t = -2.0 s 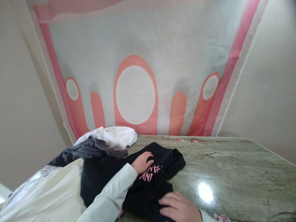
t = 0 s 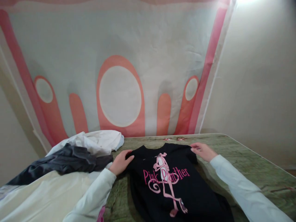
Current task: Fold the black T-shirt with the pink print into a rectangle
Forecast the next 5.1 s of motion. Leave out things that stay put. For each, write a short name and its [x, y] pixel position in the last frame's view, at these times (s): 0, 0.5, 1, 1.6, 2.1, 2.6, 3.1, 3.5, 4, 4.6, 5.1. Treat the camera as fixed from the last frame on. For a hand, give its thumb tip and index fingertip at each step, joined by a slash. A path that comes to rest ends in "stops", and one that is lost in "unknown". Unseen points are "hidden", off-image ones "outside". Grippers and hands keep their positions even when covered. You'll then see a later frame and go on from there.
black T-shirt with pink print: [168, 184] [167, 190] [166, 193] [167, 195] [166, 192] [167, 195] [167, 196] [168, 199] [166, 192] [168, 139] [169, 126]
left hand: [134, 157]/[133, 152] [134, 157]/[132, 155] [135, 156]/[137, 155] [134, 155]/[135, 154] [134, 159]/[136, 158] [138, 160]/[138, 160] [139, 164]/[138, 164] [138, 165]/[137, 166] [132, 142]/[132, 143] [123, 94]/[122, 94] [109, 62]/[109, 59]
right hand: [192, 150]/[190, 148] [182, 167]/[178, 157] [184, 153]/[183, 148] [181, 154]/[182, 154] [181, 156]/[182, 155] [182, 158]/[182, 156] [183, 159]/[183, 160] [183, 159]/[184, 160] [188, 141]/[189, 142] [207, 88]/[206, 85] [242, 68]/[237, 63]

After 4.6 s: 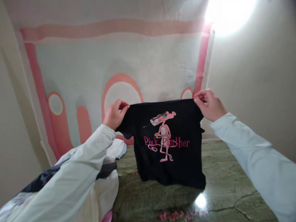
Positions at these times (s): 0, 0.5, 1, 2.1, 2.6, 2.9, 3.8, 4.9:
black T-shirt with pink print: [166, 144] [165, 132] [169, 172] [168, 186] [170, 187] [170, 188] [171, 191] [167, 185]
left hand: [130, 108]/[128, 107] [123, 91]/[122, 87] [137, 125]/[138, 124] [148, 162]/[144, 154] [132, 159]/[129, 158] [131, 154]/[130, 155] [147, 166]/[150, 162] [149, 169]/[151, 160]
right hand: [195, 101]/[195, 99] [215, 90]/[212, 86] [186, 122]/[185, 119] [173, 161]/[174, 152] [181, 158]/[181, 152] [181, 159]/[181, 153] [184, 157]/[184, 152] [192, 158]/[192, 153]

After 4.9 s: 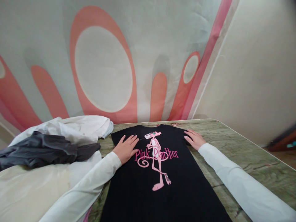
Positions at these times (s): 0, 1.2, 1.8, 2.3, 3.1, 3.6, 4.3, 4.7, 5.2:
left hand: [138, 150]/[140, 141] [149, 162]/[147, 146] [126, 142]/[127, 136] [120, 139]/[118, 135] [123, 142]/[120, 134] [115, 139]/[120, 137] unknown
right hand: [185, 137]/[185, 132] [187, 133]/[186, 130] [187, 136]/[187, 132] [175, 177]/[165, 158] outside/[145, 211] outside [180, 147]/[179, 146] [184, 140]/[187, 143] [181, 140]/[183, 144]

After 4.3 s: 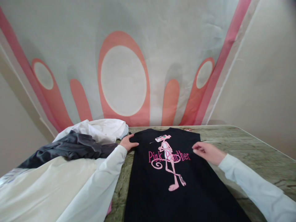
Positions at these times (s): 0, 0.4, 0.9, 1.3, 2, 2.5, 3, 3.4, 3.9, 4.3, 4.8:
right hand: [194, 152]/[193, 151] [198, 145]/[201, 149] [194, 146]/[197, 149] [197, 146]/[199, 149] [200, 149]/[199, 144] [178, 188]/[175, 183] outside/[133, 217] outside [168, 214]/[158, 183] outside/[179, 194] [196, 172]/[191, 155]

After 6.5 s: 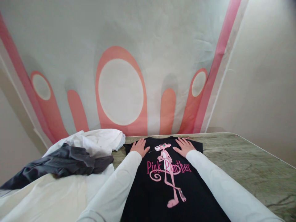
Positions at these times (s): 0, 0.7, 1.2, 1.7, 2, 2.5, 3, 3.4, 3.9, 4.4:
left hand: [150, 147]/[146, 140] [149, 146]/[146, 140] [148, 146]/[145, 139] [147, 145]/[145, 139] [148, 145]/[146, 139] [213, 179]/[205, 166] [236, 214]/[224, 184] [191, 157]/[189, 151] [199, 159]/[190, 147] [149, 147]/[148, 140]
right hand: [174, 147]/[176, 140] [186, 145]/[188, 139] [194, 141]/[194, 138] [199, 139]/[199, 138] [200, 140]/[199, 137] [200, 153]/[198, 149] [206, 152]/[201, 151] [204, 142]/[203, 141] [196, 143]/[199, 143] [198, 143]/[197, 141]

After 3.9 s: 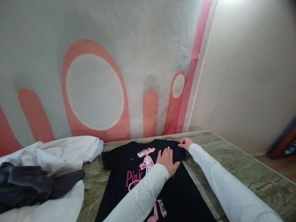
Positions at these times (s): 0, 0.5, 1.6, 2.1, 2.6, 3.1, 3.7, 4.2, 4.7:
black T-shirt with pink print: [149, 184] [150, 185] [154, 189] stops
left hand: [180, 163]/[173, 151] [131, 156]/[129, 148] [106, 157]/[105, 155] [107, 155]/[100, 153] [107, 159]/[106, 152] [108, 156]/[105, 154] [104, 154]/[106, 149] [106, 156]/[107, 147] [110, 155]/[107, 146]
right hand: [179, 145]/[181, 145] [180, 145]/[179, 144] outside outside outside outside outside outside outside

